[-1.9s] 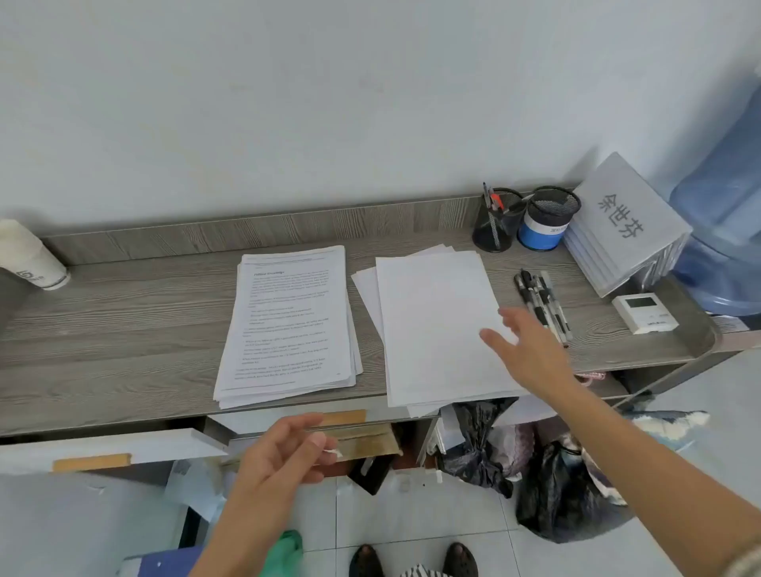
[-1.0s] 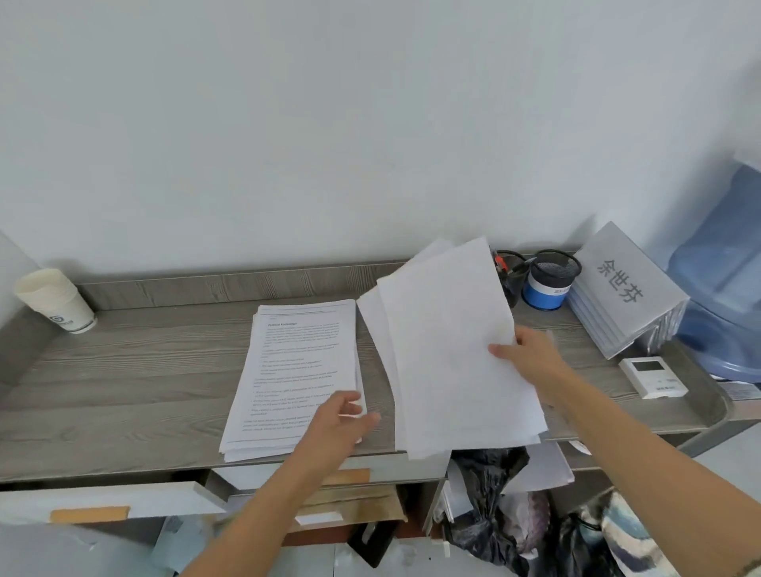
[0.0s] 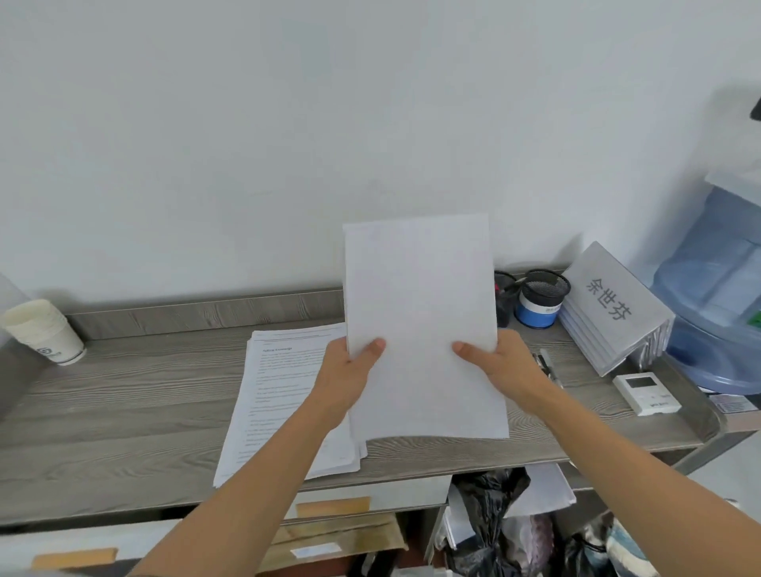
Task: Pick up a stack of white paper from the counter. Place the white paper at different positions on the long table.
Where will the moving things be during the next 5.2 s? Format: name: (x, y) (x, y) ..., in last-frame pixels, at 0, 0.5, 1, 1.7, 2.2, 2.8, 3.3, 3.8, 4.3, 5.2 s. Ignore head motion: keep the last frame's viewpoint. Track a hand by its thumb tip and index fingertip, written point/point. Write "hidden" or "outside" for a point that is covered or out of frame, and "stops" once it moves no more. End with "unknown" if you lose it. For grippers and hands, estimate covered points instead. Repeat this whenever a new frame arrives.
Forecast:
stack of blank white paper: (422, 327) (314, 487) outside hidden hidden hidden hidden hidden hidden hidden
left hand: (382, 339)/(388, 339) (248, 506)/(256, 493) outside unknown
right hand: (454, 344)/(451, 335) (350, 457)/(345, 455) (334, 575)/outside unknown

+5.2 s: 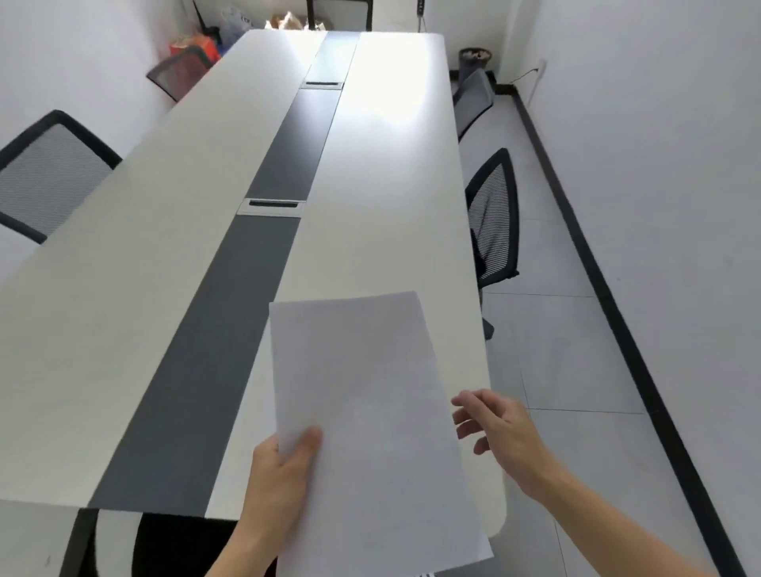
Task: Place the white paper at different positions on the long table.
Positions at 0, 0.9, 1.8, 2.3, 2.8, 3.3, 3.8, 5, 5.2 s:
stack of blank white paper: (369, 434) (673, 353) (638, 155) (549, 114) (478, 127) (491, 144) (484, 139) (546, 48) (543, 41)
blank white sheet: hidden hidden hidden hidden (470, 127) (397, 169) stops
left hand: (319, 428)/(332, 433) (620, 344)/(624, 355) (616, 147)/(617, 153) (529, 118)/(531, 122) (481, 131)/(486, 129) (501, 152)/(501, 147) (489, 150)/(494, 145) (555, 50)/(557, 58) (551, 45)/(552, 52)
right hand: (460, 394)/(451, 409) (759, 370)/(737, 374) (674, 156)/(671, 159) (574, 109)/(572, 110) (484, 98)/(486, 101) (414, 142)/(415, 146) (427, 140)/(418, 141) (596, 57)/(595, 59) (595, 50)/(594, 54)

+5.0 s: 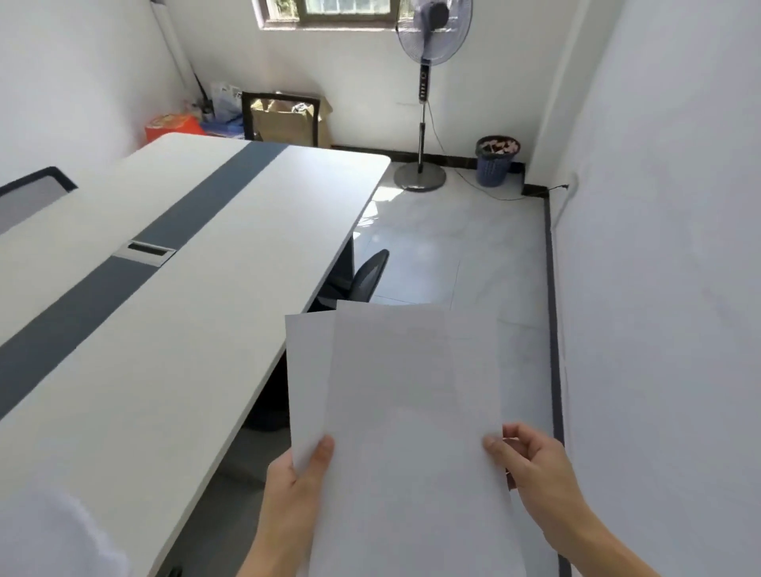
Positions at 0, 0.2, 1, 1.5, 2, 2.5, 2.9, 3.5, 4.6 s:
stack of blank white paper: (316, 416) (358, 357) (366, 226) (343, 257) (293, 294) (278, 328) (292, 270) (405, 166) (390, 97)
blank white sheet: (419, 440) (449, 388) (441, 204) (378, 188) (293, 222) (277, 253) (276, 246) stops
left hand: (333, 438)/(348, 446) (374, 370)/(384, 379) (365, 209)/(372, 213) (344, 238)/(351, 241) (287, 275)/(289, 280) (262, 310)/(267, 316) (272, 259)/(275, 258) (387, 146)/(390, 148) (369, 80)/(375, 89)
right hand: (484, 440)/(480, 445) (509, 385)/(506, 393) (470, 185)/(470, 195) (387, 162)/(395, 167) (295, 191)/(299, 198) (292, 229)/(291, 231) (309, 204)/(309, 207) (430, 143)/(432, 147) (403, 76)/(404, 73)

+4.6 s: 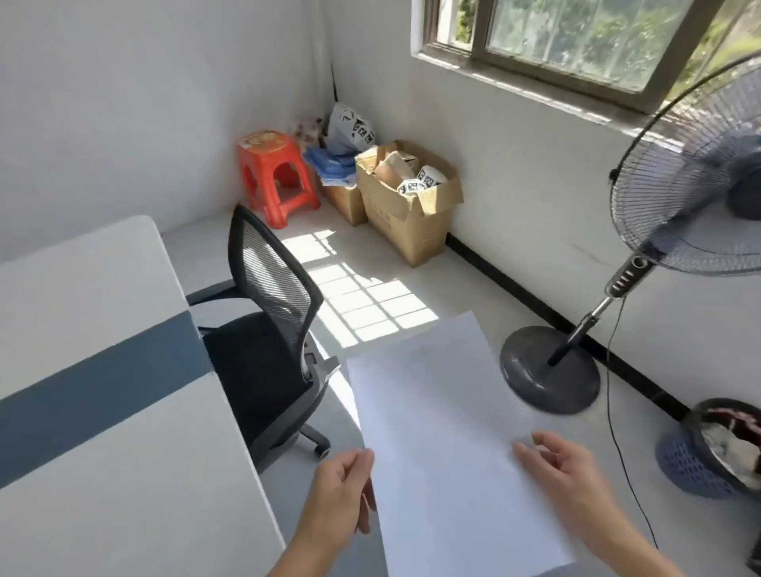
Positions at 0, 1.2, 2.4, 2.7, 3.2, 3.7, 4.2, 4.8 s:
stack of blank white paper: (452, 452) (184, 252) (125, 312) (125, 312) hidden hidden hidden hidden
left hand: (367, 450)/(370, 484) (173, 315)/(187, 315) (275, 322)/(270, 316) (378, 385)/(370, 382) outside outside unknown
right hand: (515, 451)/(517, 464) (192, 210)/(199, 215) (142, 297)/(141, 302) (251, 350)/(251, 352) (304, 529)/(302, 539) outside unknown

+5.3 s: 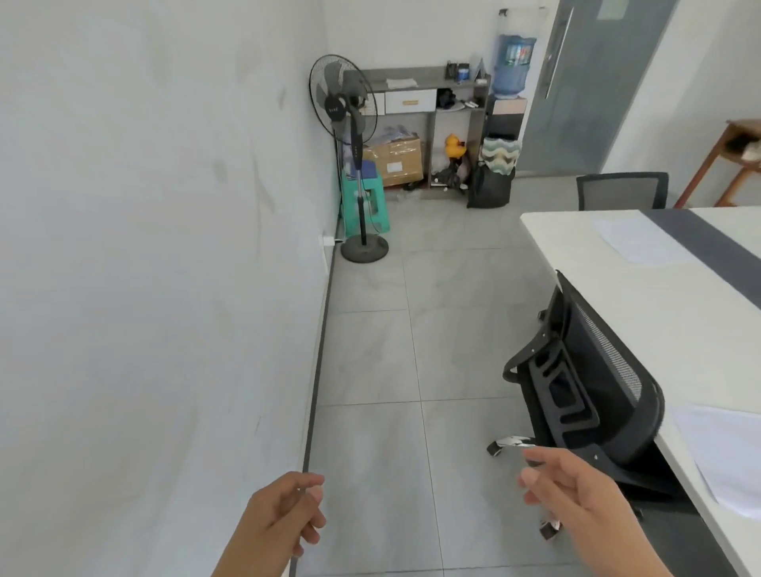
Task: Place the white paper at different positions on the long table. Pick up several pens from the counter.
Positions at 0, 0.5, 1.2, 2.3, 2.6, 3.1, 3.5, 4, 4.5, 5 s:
bunch of pens: hidden hidden (455, 82) (455, 82) (455, 82) (455, 82) (455, 82) (450, 84) (437, 83) (420, 79)
left hand: (316, 495)/(329, 491) (387, 258)/(394, 259) (394, 154)/(397, 155) (418, 93)/(418, 96) (417, 83)/(419, 83) (421, 76)/(422, 76) (415, 73)/(416, 72) (414, 78)/(410, 83) (406, 77)/(407, 79) (398, 75)/(398, 75)
right hand: (522, 478)/(517, 463) (493, 265)/(494, 259) (457, 151)/(458, 147) (450, 94)/(451, 92) (448, 86)/(448, 84) (447, 75)/(447, 74) (448, 73)/(452, 72) (445, 82)/(450, 80) (433, 80)/(434, 80) (414, 77)/(416, 78)

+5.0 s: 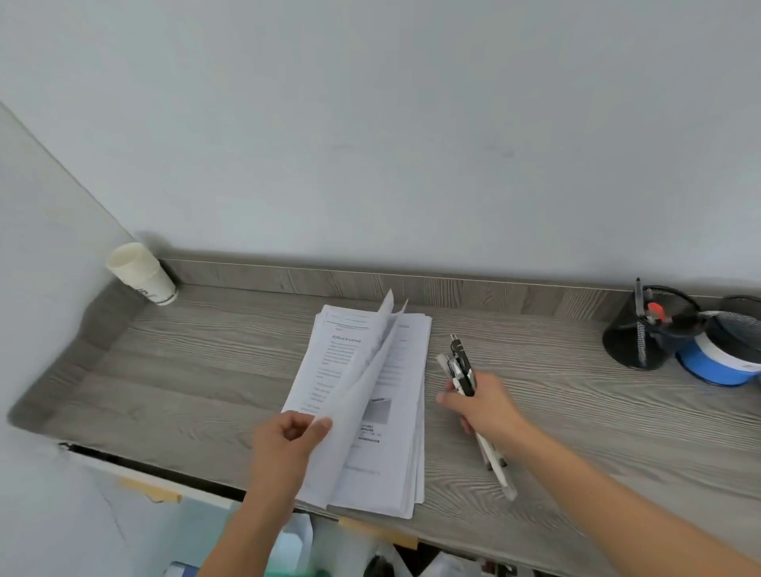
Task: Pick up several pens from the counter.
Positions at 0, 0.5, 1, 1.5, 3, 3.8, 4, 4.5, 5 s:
bunch of pens: (476, 407) (448, 399) (447, 405) (522, 412) (494, 417) (465, 440) (418, 512) outside hidden
sheaf of printed pages: (347, 399) (358, 411) (367, 422) (429, 421) (378, 394) (333, 482) (301, 573) outside hidden
left hand: (330, 421)/(323, 434) (321, 400)/(328, 408) (323, 397)/(316, 376) (344, 414)/(343, 382) (336, 348)/(351, 348) (311, 532)/(313, 495) outside unknown
right hand: (438, 397)/(450, 396) (418, 391)/(432, 390) (407, 390)/(423, 392) (492, 398)/(504, 410) (470, 423)/(459, 412) (415, 418)/(418, 421) (361, 521)/(379, 513) outside unknown

